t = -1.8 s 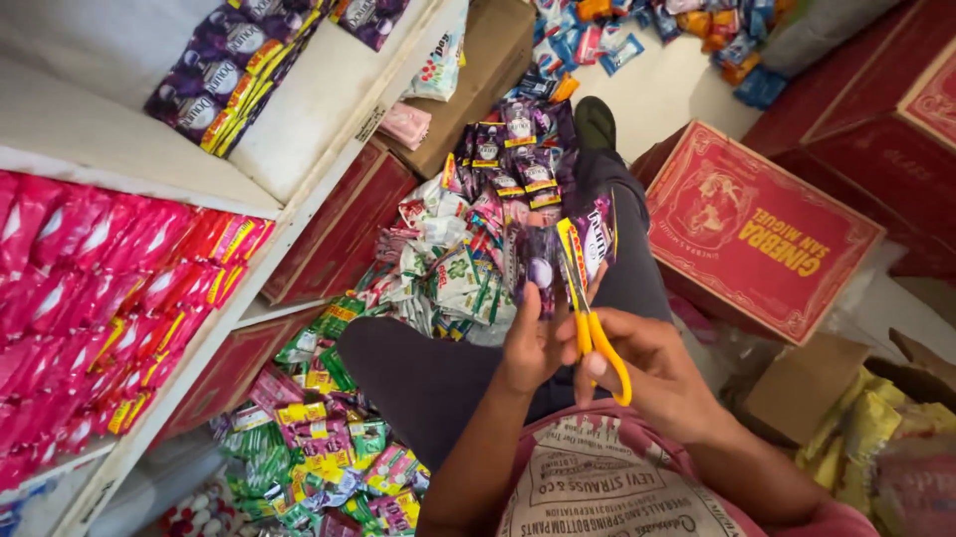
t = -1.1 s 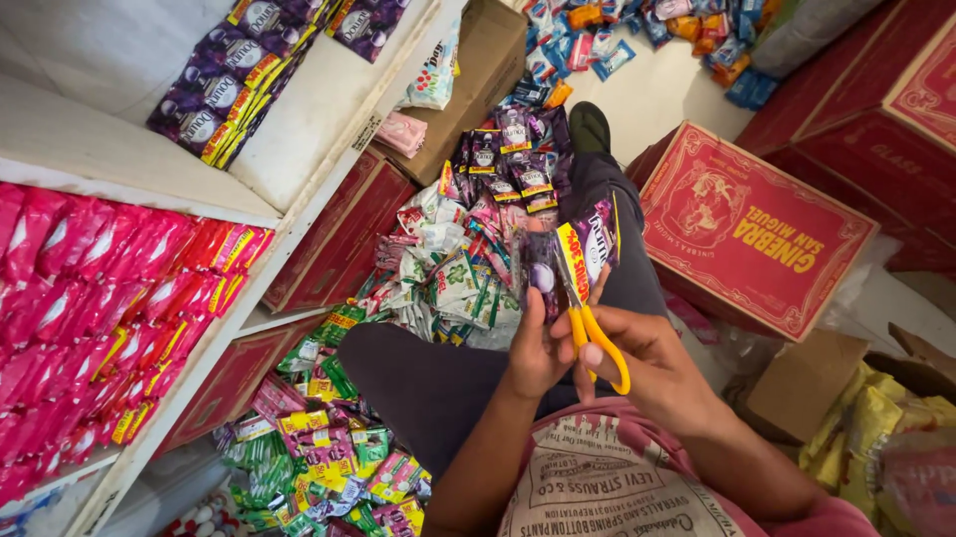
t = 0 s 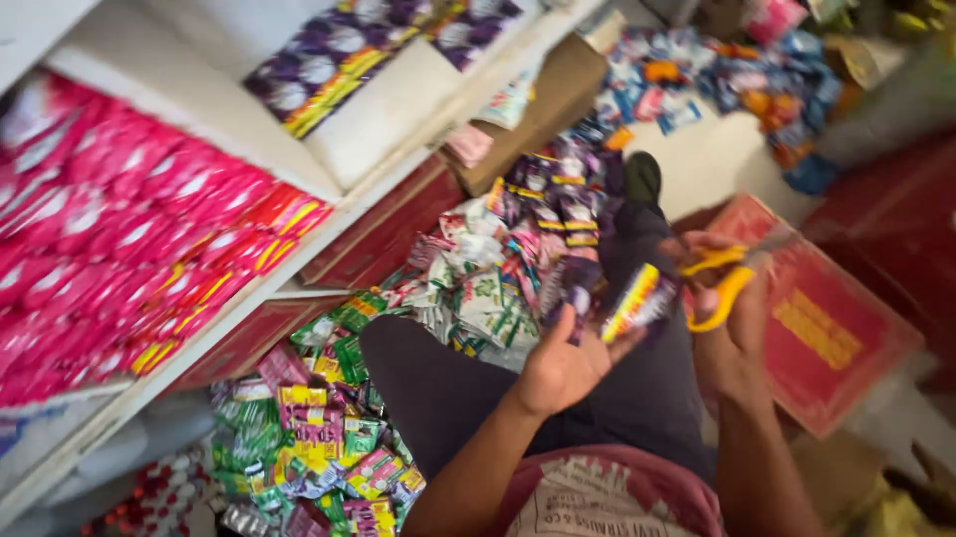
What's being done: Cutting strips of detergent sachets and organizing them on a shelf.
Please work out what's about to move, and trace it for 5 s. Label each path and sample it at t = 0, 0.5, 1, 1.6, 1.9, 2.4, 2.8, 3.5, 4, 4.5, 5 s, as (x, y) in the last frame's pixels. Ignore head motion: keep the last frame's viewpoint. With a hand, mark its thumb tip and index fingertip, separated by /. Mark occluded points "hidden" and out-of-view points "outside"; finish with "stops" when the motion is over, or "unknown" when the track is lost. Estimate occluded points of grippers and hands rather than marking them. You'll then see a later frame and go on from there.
yellow-handled scissors: (732, 268) (642, 235) (652, 230) (650, 238) (650, 237) (670, 232) (743, 222) (760, 352) (617, 410) (619, 400) (614, 390)
purple Downy sachet: (568, 294) (463, 86) (416, 43) (413, 35) (415, 30) (425, 67) stops
purple Downy sachet: (639, 301) (615, 280) (625, 273) (625, 278) (623, 277) (633, 271) (597, 279) (579, 273) stops
purple Downy sachet: hidden (643, 310) (650, 303) (645, 309) (643, 308) (656, 310) (645, 308) (659, 277) (665, 270) (664, 271) (658, 266)
left hand: (567, 304)/(615, 277) (477, 102)/(505, 112) (423, 77)/(420, 50) (435, 67)/(420, 36) (435, 63)/(418, 30) (620, 307)/(636, 276) (599, 293)/(630, 271) (565, 289)/(612, 263) (569, 296)/(621, 260) (587, 305)/(620, 276) (585, 303)/(619, 278)
right hand: (695, 292)/(689, 253) (634, 236)/(626, 234) (645, 231)/(636, 230) (641, 240)/(634, 239) (641, 239)/(634, 237) (654, 235)/(655, 219) (693, 242)/(720, 202) (702, 384)/(711, 318) (612, 448)/(593, 402) (610, 432)/(594, 388) (605, 424)/(590, 384)

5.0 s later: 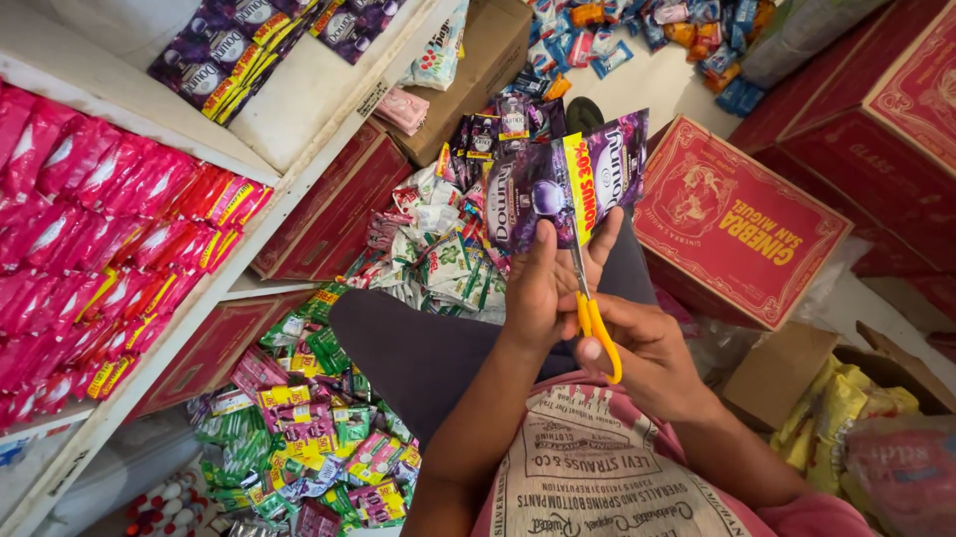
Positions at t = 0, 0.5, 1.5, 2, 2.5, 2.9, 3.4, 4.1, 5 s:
purple Downy sachet: (529, 197) (529, 195) (534, 202) (544, 206) (550, 210) (555, 217) (550, 223) (556, 232) (554, 235)
purple Downy sachet: (606, 169) (607, 168) (612, 174) (625, 181) (630, 183) (630, 193) (633, 196) (636, 207) (629, 209)
left hand: (542, 224)/(571, 191) (541, 223)/(569, 190) (542, 229)/(571, 192) (550, 235)/(594, 207) (553, 235)/(593, 203) (539, 242)/(596, 313) (539, 247)/(575, 321) (545, 254)/(609, 233) (547, 258)/(601, 234)

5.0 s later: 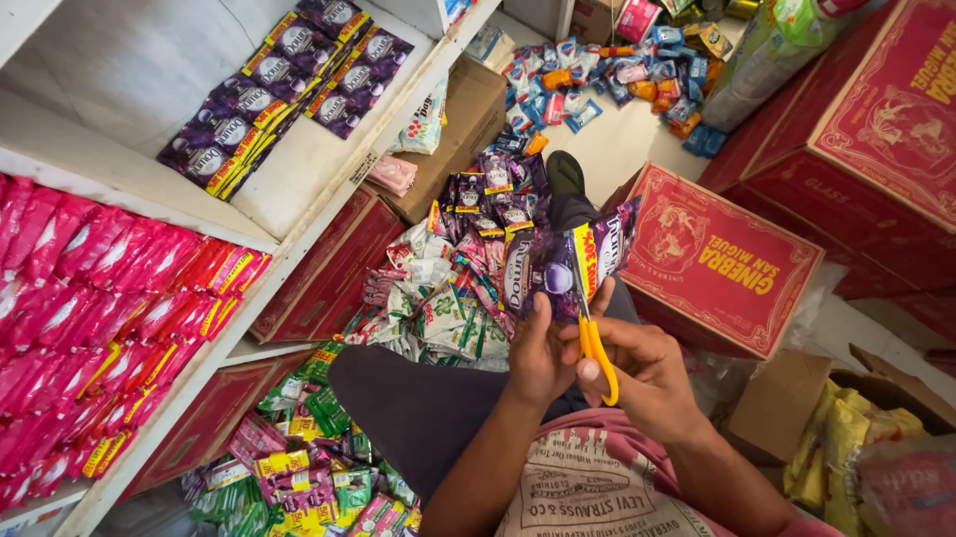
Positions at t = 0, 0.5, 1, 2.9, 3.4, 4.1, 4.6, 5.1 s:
yellow-handled scissors: (589, 328) (589, 325) (588, 327) (696, 328) (667, 337) (599, 284) (587, 276) (531, 228)
purple Downy sachet: (539, 273) (541, 275) (543, 278) hidden hidden (341, 236) (315, 202) (324, 193)
purple Downy sachet: (606, 246) (618, 251) (615, 252) (629, 353) (625, 345) (577, 298) (574, 293) (521, 253)
right hand: (586, 366)/(569, 336) (588, 360)/(569, 333) (583, 357)/(566, 349) (686, 344)/(692, 334) (661, 359)/(657, 337) (591, 300)/(585, 277) (579, 288)/(578, 259) (522, 243)/(520, 212)

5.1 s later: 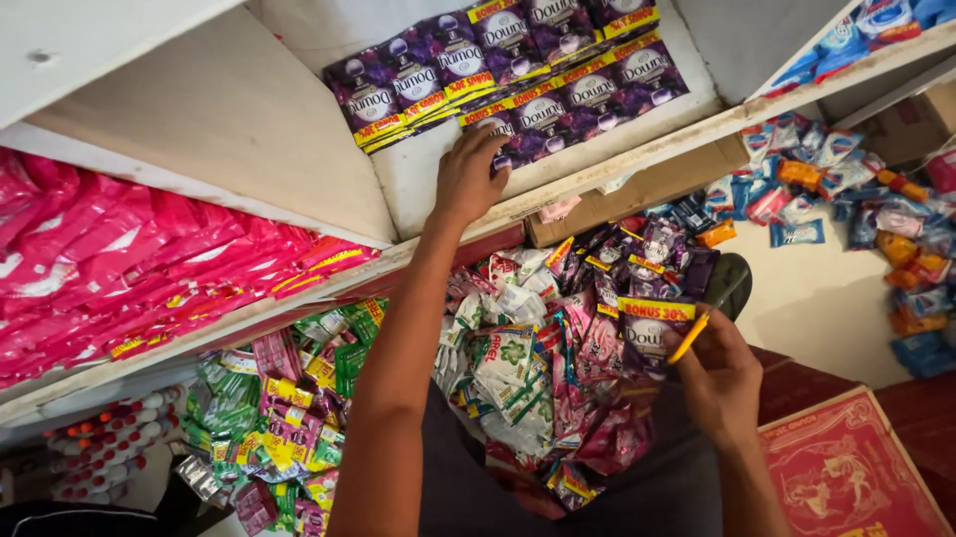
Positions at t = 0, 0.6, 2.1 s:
yellow-handled scissors: (693, 334) (590, 202) (784, 410)
purple Downy sachet: (654, 334) (541, 212) (467, 148)
left hand: (506, 170)/(504, 138) (525, 242)/(502, 199) (610, 312)/(607, 304)
right hand: (673, 342)/(693, 309) (579, 210)/(583, 186) (755, 402)/(780, 393)

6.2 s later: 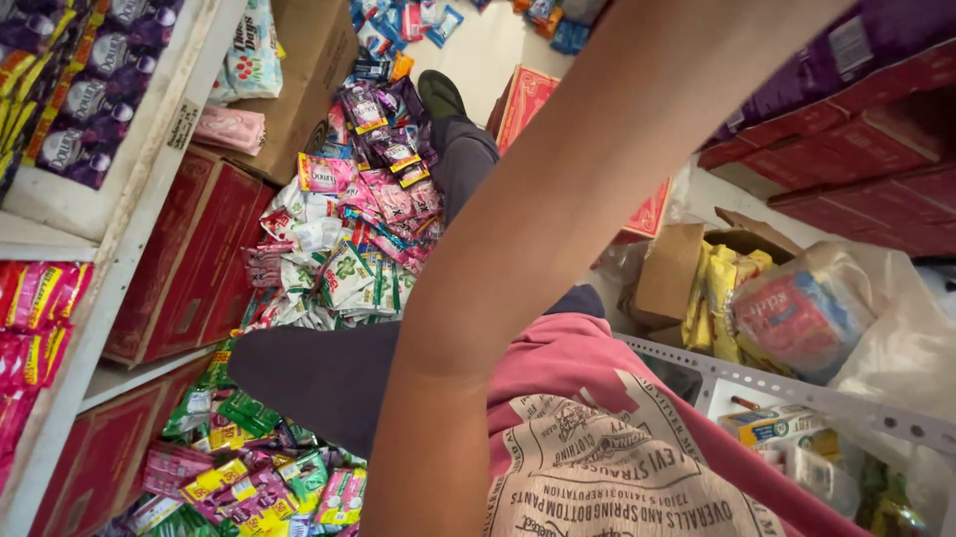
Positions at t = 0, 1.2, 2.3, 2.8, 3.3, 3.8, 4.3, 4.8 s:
yellow-handled scissors: hidden hidden outside (534, 292) (513, 299) (515, 292) stops
long strip of purple Downy sachets: hidden (610, 2) (492, 91) (476, 160) (491, 166) stops

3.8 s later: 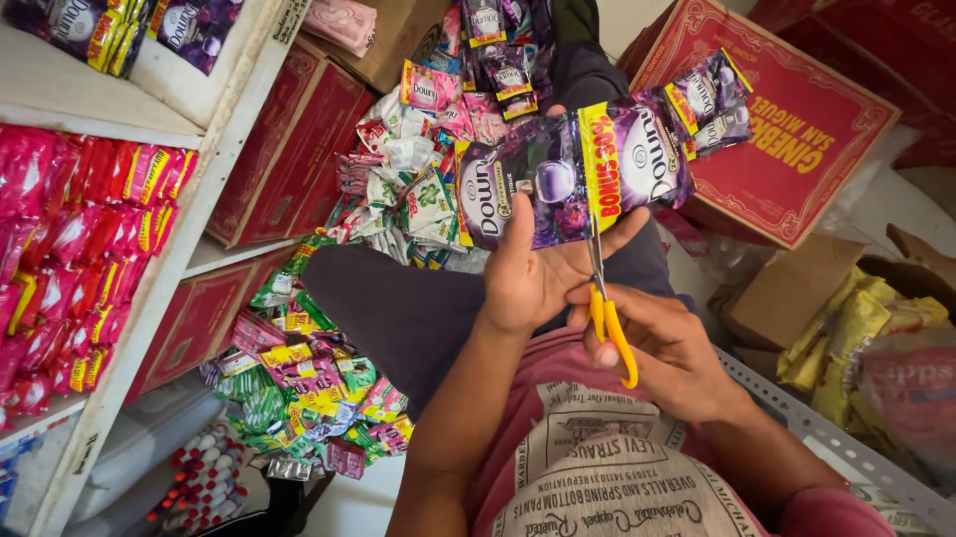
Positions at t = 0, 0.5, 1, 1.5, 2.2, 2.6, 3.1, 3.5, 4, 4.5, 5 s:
yellow-handled scissors: (603, 306) (606, 306) (604, 304) (604, 302) (608, 303) (608, 299) (608, 299) (611, 288) (612, 282) stops
long strip of purple Downy sachets: (627, 158) (631, 161) (627, 163) (626, 161) (630, 168) (632, 175) (630, 178) (637, 180) (636, 185) (631, 187) (628, 191)
left hand: (509, 194)/(558, 141) (510, 195)/(556, 143) (509, 196)/(556, 143) (508, 195)/(554, 139) (514, 201)/(567, 147) (517, 211)/(574, 165) (518, 214)/(565, 162) (524, 215)/(579, 175) (527, 219)/(571, 170) (528, 220)/(569, 171) (535, 220)/(575, 169)
right hand: (599, 351)/(575, 300) (598, 347)/(577, 297) (597, 344)/(578, 297) (596, 342)/(580, 295) (602, 342)/(584, 298) (601, 339)/(585, 293) (600, 337)/(586, 293) (606, 328)/(589, 281) (602, 323)/(589, 277) stops

